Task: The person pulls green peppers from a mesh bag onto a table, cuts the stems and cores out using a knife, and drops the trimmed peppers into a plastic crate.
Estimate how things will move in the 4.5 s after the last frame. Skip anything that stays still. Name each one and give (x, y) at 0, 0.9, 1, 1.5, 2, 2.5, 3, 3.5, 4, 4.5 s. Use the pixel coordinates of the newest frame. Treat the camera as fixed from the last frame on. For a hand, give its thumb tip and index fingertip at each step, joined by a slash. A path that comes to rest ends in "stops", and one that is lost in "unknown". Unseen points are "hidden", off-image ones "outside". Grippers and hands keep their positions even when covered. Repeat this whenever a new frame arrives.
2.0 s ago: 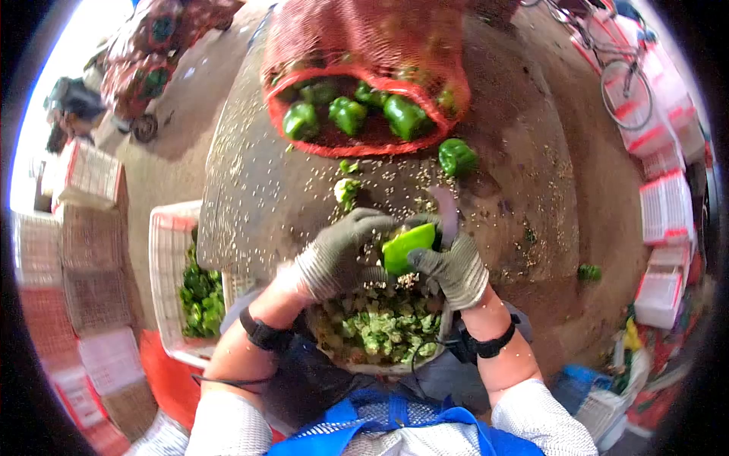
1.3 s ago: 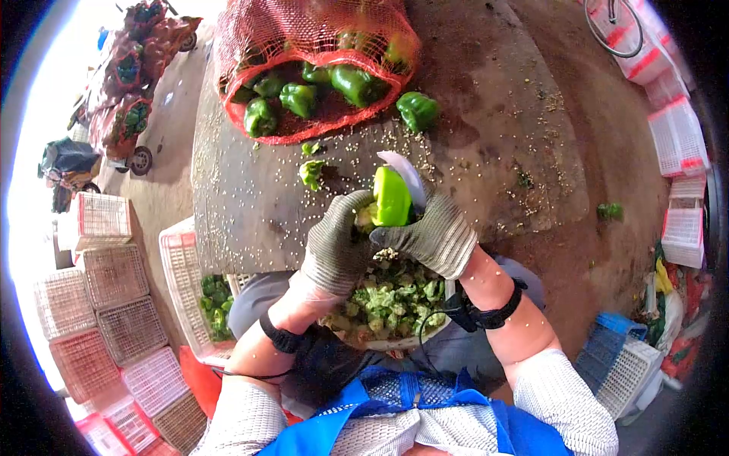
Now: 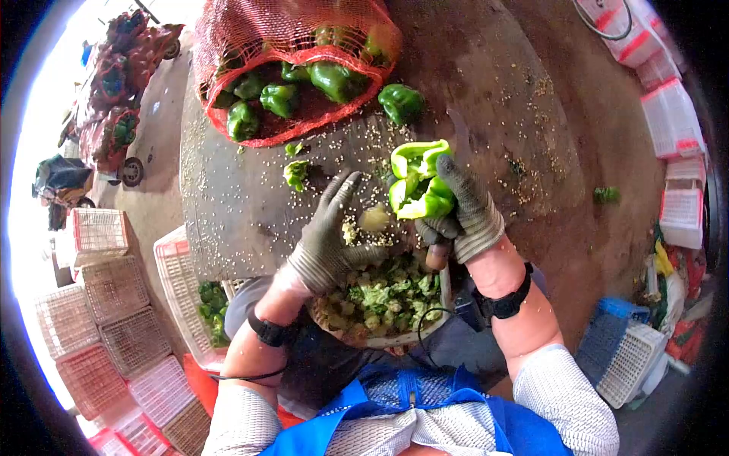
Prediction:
curved knife: (437, 253) (400, 217) (399, 204) (381, 196) (383, 211) (358, 220) (328, 222) (304, 223) (365, 209) (379, 206)
green pepper: (243, 121) (243, 121) (243, 121) (245, 117) (348, 236) (336, 218) (329, 229) (276, 201) (333, 224) (337, 226)
left hand: (383, 250)/(359, 174) (184, 297)/(164, 285) (181, 237)/(165, 225) (257, 115)/(253, 100) (350, 265)/(335, 187) (359, 239)/(335, 181) (361, 233)/(336, 202) (243, 184)/(253, 158) (301, 182)/(332, 189) (329, 232)/(328, 204)
right hand: (445, 161)/(408, 169) (379, 239)/(371, 199) (377, 224)/(372, 187) (358, 214)/(355, 207) (364, 236)/(353, 196) (349, 243)/(351, 200) (337, 238)/(336, 213) (314, 246)/(313, 219) (330, 246)/(338, 199) (347, 253)/(347, 190)

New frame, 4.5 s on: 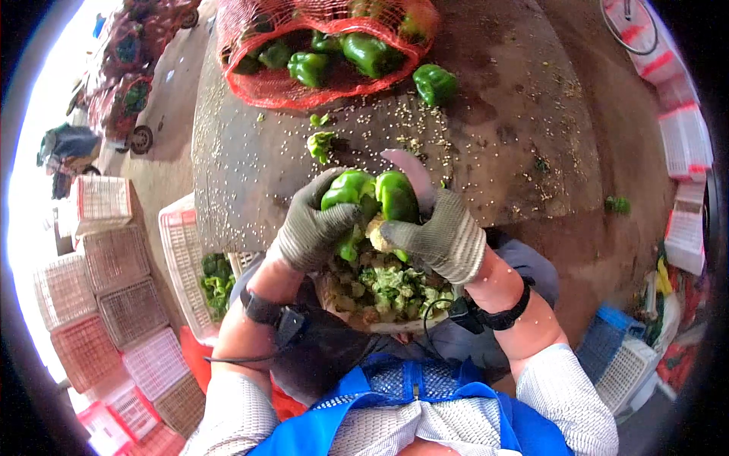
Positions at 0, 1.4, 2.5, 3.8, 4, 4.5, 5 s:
curved knife: (419, 182) hidden (391, 195) (397, 243) (456, 222) (514, 163) (482, 173)
green pepper: (370, 201) (386, 205) (378, 232) (205, 400) hidden hidden hidden
green pepper: (435, 84) (435, 84) (435, 84) (435, 84) (435, 84) (451, 88) (372, 166)
left hand: (363, 205)/(360, 178) (388, 242)/(381, 200) (371, 266)/(387, 234) (206, 343)/(178, 314) (199, 307)/(159, 296) (459, 91)/(440, 81) (402, 203)/(365, 140)
right hand: (383, 230)/(385, 163) (389, 195)/(382, 179) (367, 225)/(369, 183) (370, 278)/(357, 242) (430, 246)/(415, 263) (483, 185)/(472, 178) (456, 196)/(451, 152)

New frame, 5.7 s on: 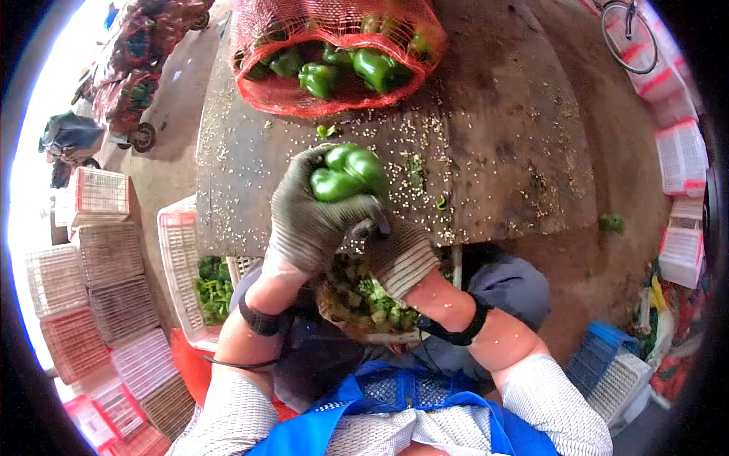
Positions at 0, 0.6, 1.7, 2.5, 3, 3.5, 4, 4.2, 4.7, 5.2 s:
curved knife: (379, 217) (423, 200) hidden (428, 198) (414, 216) (390, 224) (404, 231) (411, 234) (430, 242) (439, 192)
green pepper: (349, 174) (370, 202) (403, 184) (394, 221) (403, 229) (376, 251) (399, 225) (378, 243) (194, 294) hidden
left hand: (384, 196)/(347, 157) (355, 161)/(386, 181) (259, 140)/(304, 138) (391, 275)/(386, 217) (406, 249)/(420, 239) (386, 290)/(395, 281) (364, 296)/(364, 242) (384, 280)/(384, 243) (199, 297)/(183, 285) (342, 62)/(316, 77)
right hand: (360, 235)/(353, 208) (379, 239)/(400, 174) (388, 191)/(402, 150) (389, 233)/(395, 182) (376, 243)/(395, 197) (363, 260)/(371, 214) (413, 204)/(385, 214) (394, 226)/(360, 227) (425, 278)/(399, 218) (409, 213)/(411, 182)

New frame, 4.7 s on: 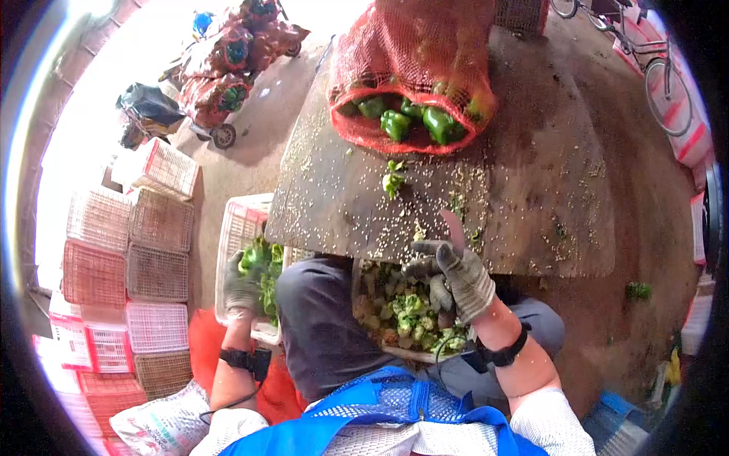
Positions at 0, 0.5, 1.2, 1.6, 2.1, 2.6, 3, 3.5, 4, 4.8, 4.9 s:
curved knife: (456, 233) (470, 214) (444, 225) (440, 225) (405, 238) (467, 209) (472, 228) (445, 242) (440, 225) (455, 224) (451, 231)
green pepper: (396, 124) (400, 117) (418, 219) (417, 205) (393, 162) (431, 226) (444, 231) (420, 257) (413, 242) (426, 256) (422, 256)
left hand: (259, 262)/(247, 250) (414, 114)/(393, 122) (431, 249)/(416, 193) (428, 235)/(416, 174) (396, 166)/(370, 131) (434, 260)/(441, 216) (448, 255)/(444, 202) (410, 282)/(423, 258) (399, 276)/(403, 235) (249, 246)/(238, 228) (254, 244)/(241, 225)
right hand: (448, 245)/(438, 220) (446, 223)/(451, 206) (420, 246)/(424, 224) (425, 240)/(427, 217) (409, 247)/(405, 236) (430, 227)/(450, 191) (431, 258)/(451, 205) (410, 278)/(424, 240) (404, 262)/(417, 221) (419, 267)/(444, 219) (410, 273)/(431, 225)

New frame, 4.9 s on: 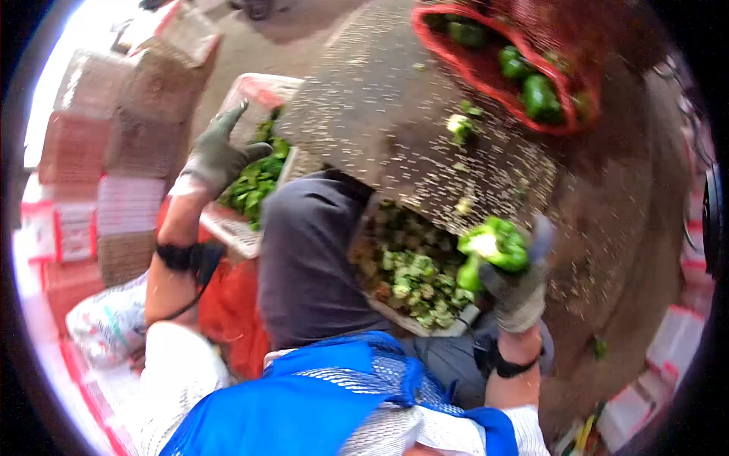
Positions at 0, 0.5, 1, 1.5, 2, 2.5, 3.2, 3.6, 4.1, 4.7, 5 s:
curved knife: (541, 242) (541, 234) (541, 228) (512, 237) (514, 229) (516, 219) (594, 255) (579, 238) (571, 240) (570, 217) (545, 204)
green pepper: (493, 251) (490, 234) (512, 207) (495, 238) (519, 217) (468, 215) hidden hidden hidden hidden hidden
large green pepper: (542, 99) (542, 99) (542, 99) (542, 99) (542, 99) (542, 99) (542, 99) (566, 132) (483, 153) (487, 277) (466, 255)
left hand: (260, 140)/(249, 110) (503, 252)/(484, 241) (506, 234)/(513, 202) (493, 277)/(498, 263) (441, 249)/(458, 230) (462, 253)/(477, 212) (509, 68)/(490, 87) (553, 139)/(570, 124) (457, 100)/(489, 127) (475, 232)/(492, 255) (451, 227)/(468, 227)
right hand: (475, 269)/(513, 215) (464, 249)/(503, 212) (496, 261)/(532, 195) (466, 265)/(497, 210) (525, 233)/(514, 199) (474, 249)/(476, 197) (569, 257)/(571, 227) (562, 236)/(570, 210) (547, 242)/(559, 213) (541, 209)/(537, 194) (512, 206)/(506, 194)

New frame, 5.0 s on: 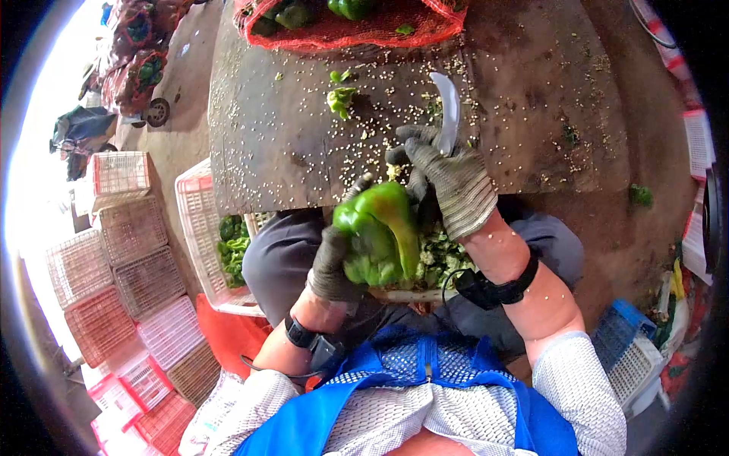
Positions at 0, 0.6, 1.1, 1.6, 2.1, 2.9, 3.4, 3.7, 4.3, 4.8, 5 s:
curved knife: (449, 116) (396, 150) (376, 248) (326, 282) (344, 252) (406, 212) (391, 224) (382, 232) (472, 226) (440, 136) (393, 108)
large green pepper: (377, 235) (351, 237) (337, 276) (323, 306) (319, 301) (354, 292) (423, 290) (417, 327) (360, 239) (360, 158) (322, 113)
left hand: (330, 228)/(383, 197) (362, 239)/(312, 191) (351, 272)/(311, 266) (318, 313)/(293, 286) (306, 304)/(253, 290) (353, 279)/(332, 252) (418, 289)/(412, 270) (413, 331)/(377, 307) (319, 195)/(355, 188) (382, 207)/(356, 113) (347, 140)/(325, 93)
right hand: (409, 148)/(402, 138) (387, 178)/(379, 165) (384, 276)/(380, 251) (364, 292)/(369, 248) (356, 280)/(376, 239) (418, 242)/(419, 238) (406, 240)/(406, 232) (394, 256)/(398, 253) (432, 265)/(425, 234) (406, 174)/(394, 134) (350, 140)/(363, 96)

